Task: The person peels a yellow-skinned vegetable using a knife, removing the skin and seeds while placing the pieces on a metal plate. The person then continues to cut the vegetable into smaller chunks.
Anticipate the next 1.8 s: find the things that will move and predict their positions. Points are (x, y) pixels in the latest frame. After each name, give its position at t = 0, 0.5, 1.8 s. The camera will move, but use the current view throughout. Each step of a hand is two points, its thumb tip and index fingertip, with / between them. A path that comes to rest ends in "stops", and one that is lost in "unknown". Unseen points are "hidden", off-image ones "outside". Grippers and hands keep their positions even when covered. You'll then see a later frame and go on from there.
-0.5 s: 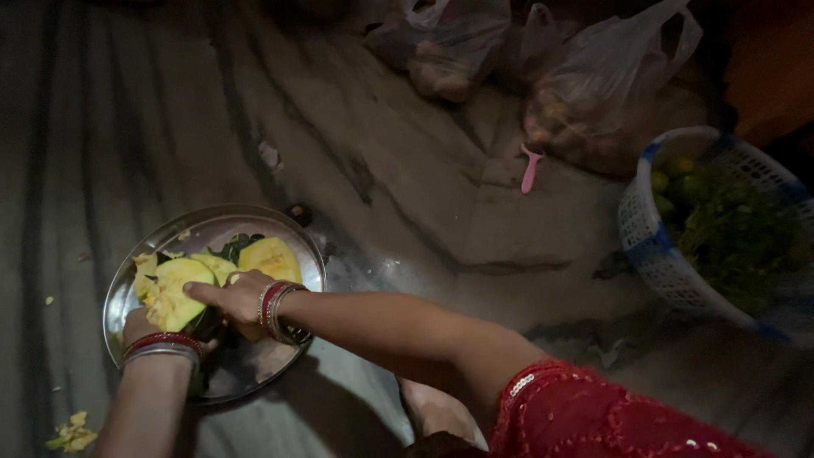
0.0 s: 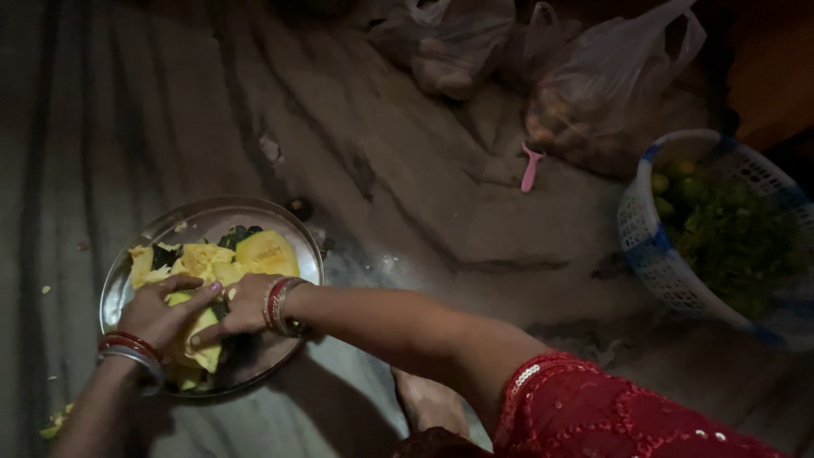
large pumpkin piece with green skin: (193, 331) (201, 332) (210, 324)
left hand: (218, 291)/(194, 285) (222, 305)/(183, 286) (216, 303)/(165, 291)
right hand: (194, 347)/(233, 316) (199, 329)/(227, 320) (219, 288)/(244, 298)

